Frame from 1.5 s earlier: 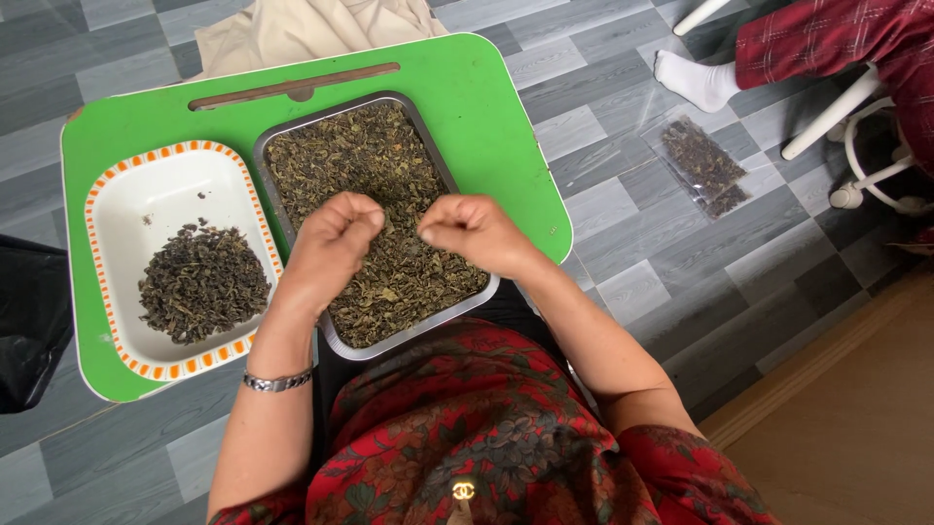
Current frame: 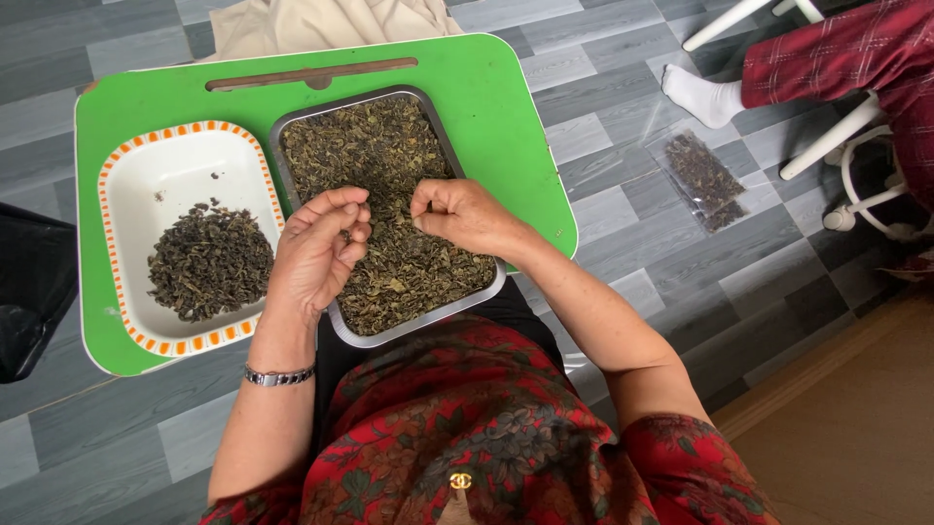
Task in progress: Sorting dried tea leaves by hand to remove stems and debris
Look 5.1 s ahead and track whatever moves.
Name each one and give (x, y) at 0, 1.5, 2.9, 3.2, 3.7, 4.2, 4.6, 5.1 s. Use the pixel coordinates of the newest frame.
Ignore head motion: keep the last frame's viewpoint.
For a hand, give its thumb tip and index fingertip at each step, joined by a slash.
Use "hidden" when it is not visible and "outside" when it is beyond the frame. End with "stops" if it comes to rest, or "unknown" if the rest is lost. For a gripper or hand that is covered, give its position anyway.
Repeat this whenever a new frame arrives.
small bunch of dark tea bits: (347, 233) (178, 230) hidden hidden hidden hidden hidden hidden
left hand: (356, 209)/(367, 196) (58, 221)/(139, 185) (418, 243)/(440, 232) (374, 236)/(400, 233) (399, 225)/(409, 214) (434, 225)/(429, 218) (424, 220)/(422, 220) (390, 211)/(394, 217)
right hand: (421, 218)/(412, 217) (256, 107)/(228, 158) (491, 183)/(450, 190) (492, 184)/(452, 191) (490, 184)/(453, 189) (490, 183)/(453, 188) (486, 184)/(453, 188) (442, 203)/(439, 200)

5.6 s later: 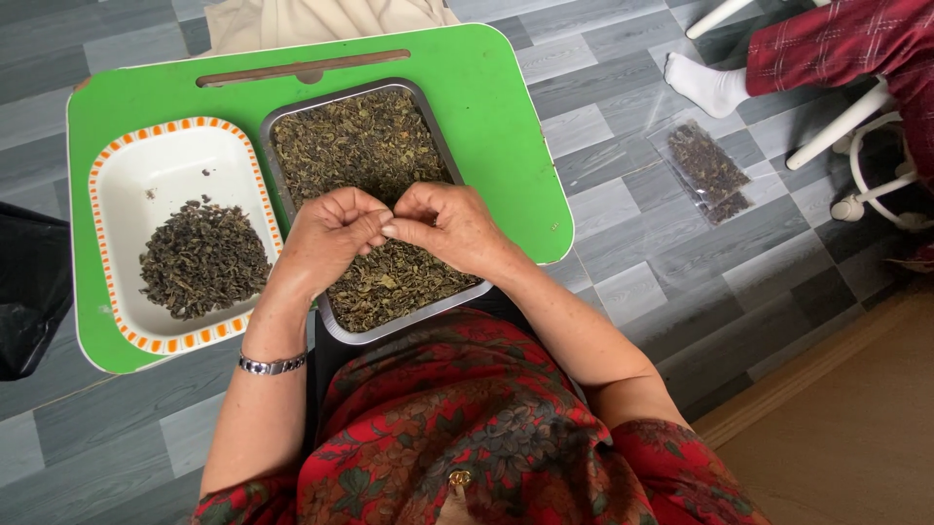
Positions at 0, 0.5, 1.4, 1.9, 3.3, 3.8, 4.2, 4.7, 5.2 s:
left hand: (387, 216)/(389, 218) (349, 209)/(359, 198) (372, 223)/(380, 213) (408, 255)/(412, 244) (338, 210)/(358, 200) (354, 213)/(362, 207) (409, 231)/(408, 222) (386, 209)/(394, 215) (381, 213)/(386, 218)
right hand: (387, 226)/(391, 221) (420, 212)/(416, 219) (414, 229)/(412, 237) (411, 203)/(407, 214) (438, 213)/(433, 227) (432, 200)/(412, 212) (441, 206)/(419, 212) (443, 210)/(420, 216) (435, 209)/(415, 217)

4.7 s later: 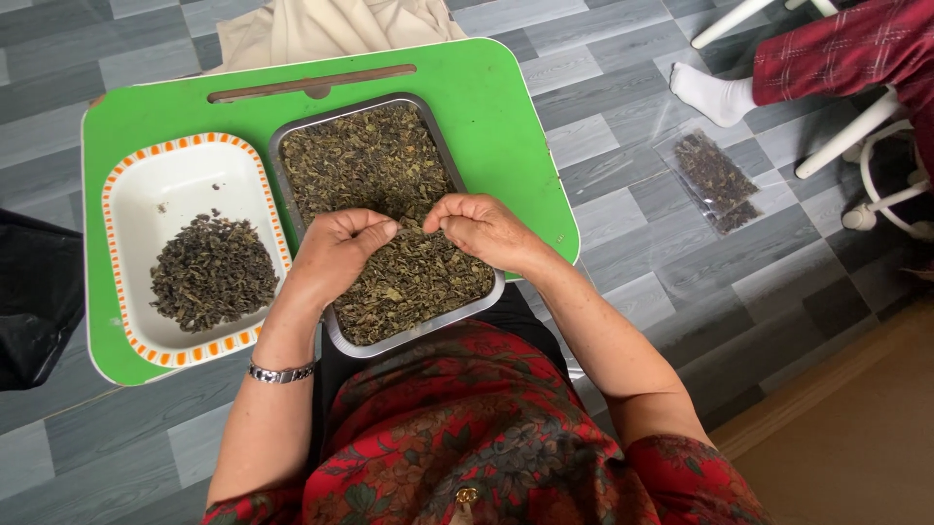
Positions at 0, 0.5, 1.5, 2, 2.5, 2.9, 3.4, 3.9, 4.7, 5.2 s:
left hand: (392, 224)/(400, 230) (387, 228)/(392, 232) (325, 219)/(342, 229) (320, 240)/(329, 225) (338, 252)/(350, 242) (378, 267)/(383, 260) (385, 254)/(396, 250) (412, 260)/(416, 253) (434, 248)/(438, 248) (440, 247)/(440, 256)
right hand: (448, 224)/(426, 230) (441, 223)/(420, 232) (413, 248)/(405, 254) (418, 244)/(407, 236) (408, 258)/(392, 251) (440, 235)/(430, 225) (467, 218)/(469, 211) (475, 213)/(471, 213) (490, 202)/(472, 208) (488, 203)/(472, 209)

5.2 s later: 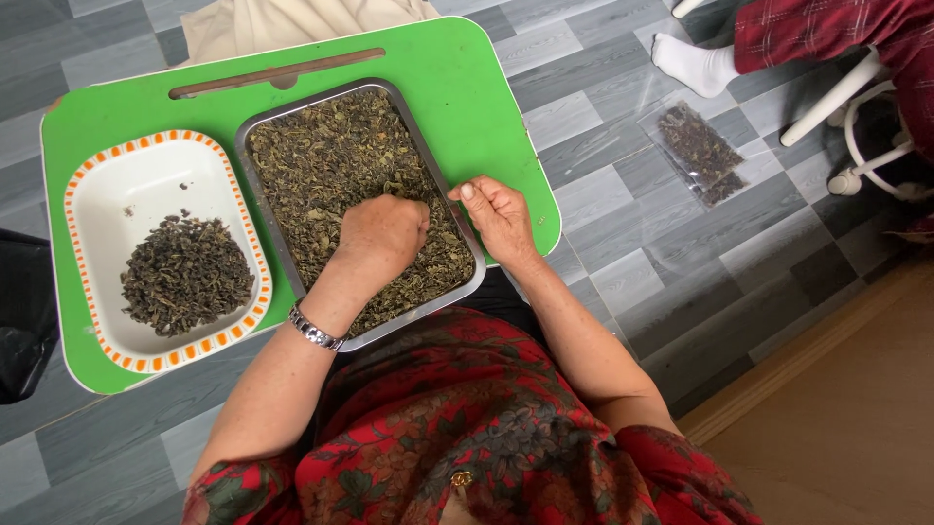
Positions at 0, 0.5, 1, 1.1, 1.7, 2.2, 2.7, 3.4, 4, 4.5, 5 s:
left hand: (419, 233)/(420, 242) (383, 229)/(386, 227) (364, 242)/(366, 239) (364, 243)/(366, 239) (354, 243)/(359, 237) (354, 244)/(361, 239) (352, 247)/(359, 241) (373, 256)/(379, 252) (365, 259)/(371, 252) (353, 259)/(362, 251) (350, 300)/(358, 298)
right hand: (464, 185)/(449, 193) (438, 242)/(435, 251) (437, 232)/(427, 239) (428, 234)/(417, 241) (393, 228)/(384, 232) (407, 231)/(399, 235) (399, 215)/(397, 225) (420, 215)/(414, 223) (415, 217)/(402, 217) (409, 238)/(403, 246) (398, 265)/(391, 265)

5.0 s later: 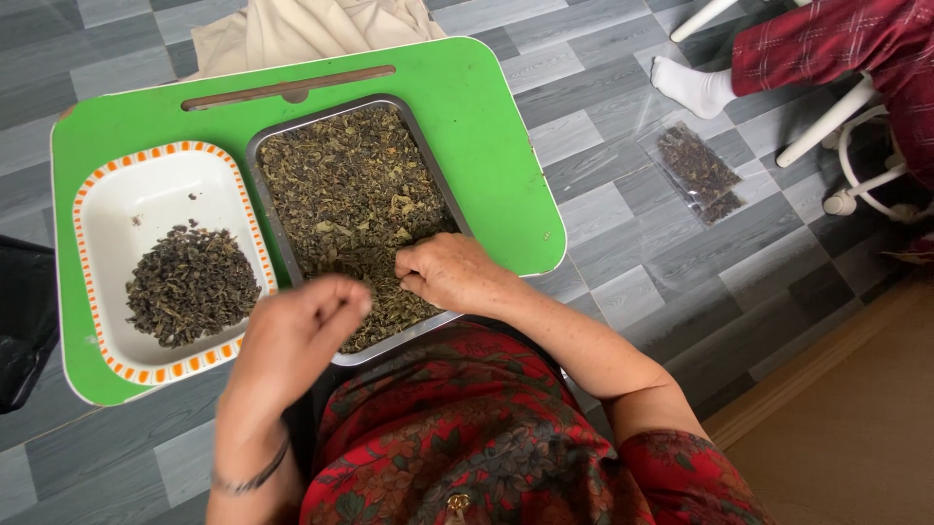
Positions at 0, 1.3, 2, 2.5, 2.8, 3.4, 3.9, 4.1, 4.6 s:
small bunch of dark tea leaves and stems: hidden hidden hidden (128, 409) (239, 306) hidden hidden hidden hidden
left hand: (359, 315)/(367, 312) (359, 343)/(360, 344) (187, 392)/(190, 394) (107, 390)/(82, 377) (225, 305)/(221, 267) (325, 282)/(328, 271) (353, 273)/(357, 277) (349, 274)/(356, 282) (349, 250)/(349, 259)
right hand: (406, 279)/(399, 279) (424, 231)/(418, 238) (364, 245)/(363, 248) (393, 200)/(391, 218) (366, 224)/(364, 243) (396, 250)/(387, 252) (393, 251)/(386, 253) (407, 251)/(399, 248) (398, 254)/(384, 251)

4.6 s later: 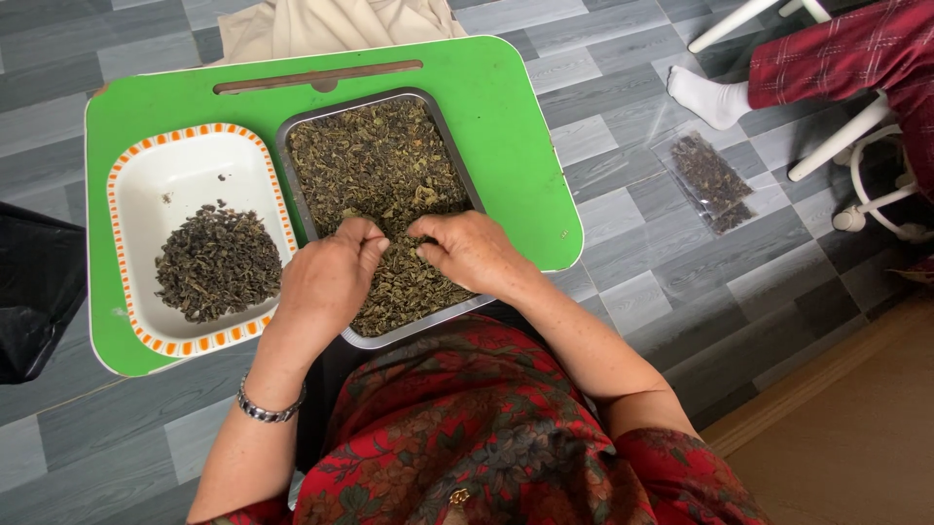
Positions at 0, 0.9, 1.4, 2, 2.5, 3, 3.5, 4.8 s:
small bunch of dark tea leaves and stems: hidden hidden hidden hidden (337, 266) (326, 263) (316, 269) hidden
small pinch of dried tea pieces: hidden hidden hidden (453, 239) hidden hidden hidden (428, 229)
left hand: (378, 237)/(376, 246) (361, 242)/(366, 250) (366, 250)/(367, 249) (370, 249)/(378, 236) (346, 240)/(358, 222) (328, 243)/(340, 223) (324, 247)/(333, 227) (349, 266)/(347, 255)
right hand: (423, 244)/(409, 241) (417, 265)/(416, 267) (416, 232)/(415, 241) (429, 217)/(428, 223) (407, 242)/(405, 240) (403, 280)/(391, 276) (396, 222)/(399, 225) (429, 167)/(386, 214)

